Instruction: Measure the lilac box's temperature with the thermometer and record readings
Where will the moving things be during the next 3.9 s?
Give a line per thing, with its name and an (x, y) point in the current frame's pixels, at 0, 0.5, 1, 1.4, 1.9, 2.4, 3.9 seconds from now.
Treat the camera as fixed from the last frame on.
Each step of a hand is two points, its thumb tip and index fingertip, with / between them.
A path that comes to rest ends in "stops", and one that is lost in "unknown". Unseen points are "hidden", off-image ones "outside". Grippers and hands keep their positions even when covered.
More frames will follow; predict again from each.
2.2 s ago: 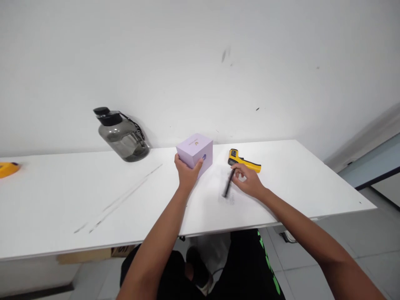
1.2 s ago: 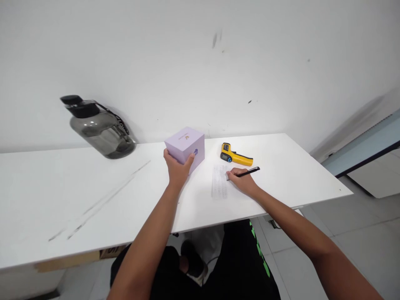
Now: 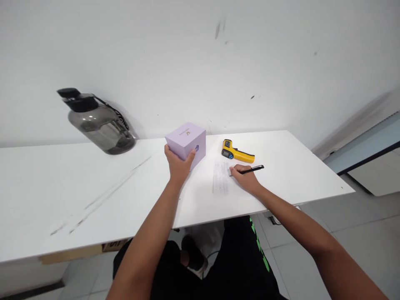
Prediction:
yellow infrared thermometer: (236, 152) (236, 152) (236, 152) (236, 152) (236, 152) (231, 149) (209, 162)
black pen: (248, 171) (246, 169) (246, 169) (252, 172) (223, 188) stops
left hand: (194, 151)/(170, 142) (194, 151)/(170, 141) (195, 151)/(170, 141) (195, 151)/(170, 141) (194, 151)/(170, 142) (191, 149)/(168, 142) (183, 147)/(176, 146)
right hand: (228, 168)/(236, 177) (229, 168)/(237, 176) (229, 167)/(239, 176) (231, 165)/(235, 173) (232, 168)/(221, 160) (230, 157)/(231, 148) (200, 173)/(205, 168)

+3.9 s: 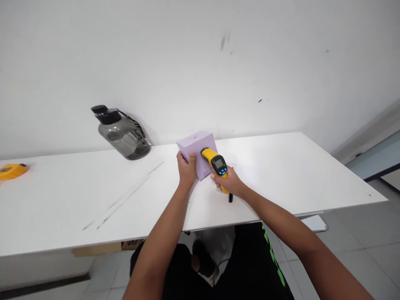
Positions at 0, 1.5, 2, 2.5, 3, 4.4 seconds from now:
yellow infrared thermometer: (216, 167) (228, 157) (235, 148) (239, 151) (239, 152) (244, 154)
black pen: (231, 197) (231, 197) (231, 197) (231, 197) (231, 197) (260, 174)
right hand: (209, 176)/(213, 172) (217, 165)/(223, 162) (232, 158)/(236, 148) (236, 161)/(240, 149) (237, 159)/(239, 150) (234, 169)/(236, 179)

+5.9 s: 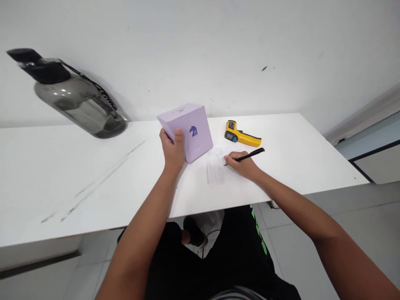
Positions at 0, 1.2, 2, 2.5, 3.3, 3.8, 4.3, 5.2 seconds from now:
lilac box: (188, 133) (187, 132) (188, 133) (189, 132) (196, 132) (195, 132) (193, 132) (189, 131)
yellow infrared thermometer: (240, 135) (240, 135) (240, 135) (240, 135) (240, 135) (235, 133) (249, 120) (211, 149)
black pen: (246, 157) (246, 157) (249, 150) (249, 154) (222, 149) (211, 153) stops
left hand: (178, 128)/(172, 126) (178, 127)/(172, 126) (178, 128)/(172, 127) (180, 129)/(172, 127) (198, 140)/(179, 126) (196, 140)/(178, 126) (184, 131)/(175, 127) (185, 131)/(176, 128)
right hand: (223, 157)/(229, 166) (224, 157)/(230, 166) (226, 149)/(226, 158) (223, 151)/(224, 159) (235, 145)/(232, 141) (233, 141)/(237, 131) (233, 127)/(234, 128) (204, 166)/(210, 159)

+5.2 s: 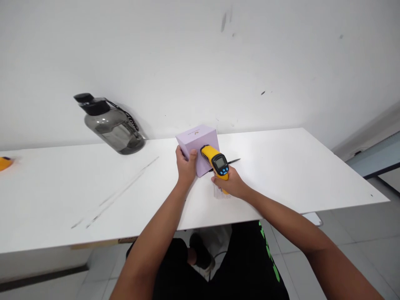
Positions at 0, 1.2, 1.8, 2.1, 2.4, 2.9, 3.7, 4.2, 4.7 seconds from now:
yellow infrared thermometer: (217, 164) (234, 150) (233, 150) (232, 151) (231, 151) (230, 152) (229, 152) (252, 140) (241, 145)
right hand: (210, 180)/(216, 173) (222, 161)/(228, 158) (221, 161)/(228, 159) (221, 161)/(227, 158) (221, 162)/(227, 157) (221, 163)/(227, 158) (220, 164)/(227, 158) (239, 144)/(245, 140) (244, 153)/(244, 145)

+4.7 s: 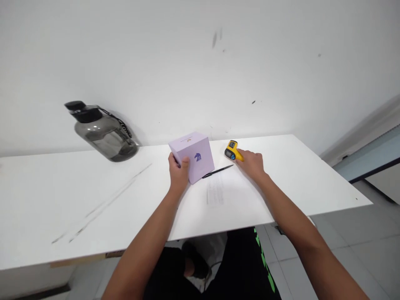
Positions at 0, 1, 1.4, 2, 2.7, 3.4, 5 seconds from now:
black pen: (217, 171) (246, 146) (244, 181) (240, 178) (240, 179) (241, 177) (246, 179)
left hand: (186, 156)/(179, 152) (188, 155)/(181, 152) (190, 157)/(180, 152) (195, 164)/(183, 150) stops
right hand: (237, 159)/(237, 151) (248, 153)/(248, 154) (225, 173)/(225, 174) (219, 179)/(225, 188) (220, 181)/(226, 189) (220, 180)/(227, 189) (224, 169)/(223, 174)

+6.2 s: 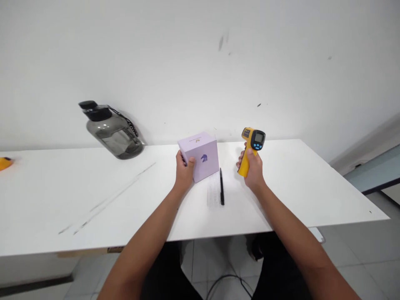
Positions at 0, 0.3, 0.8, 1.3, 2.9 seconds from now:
yellow infrared thermometer: (251, 148) (214, 166) (212, 172) (211, 172) (222, 162)
right hand: (244, 148)/(241, 151) (210, 184)/(215, 175) (206, 190)/(211, 181) (204, 190)/(209, 181) (213, 175)/(220, 163)

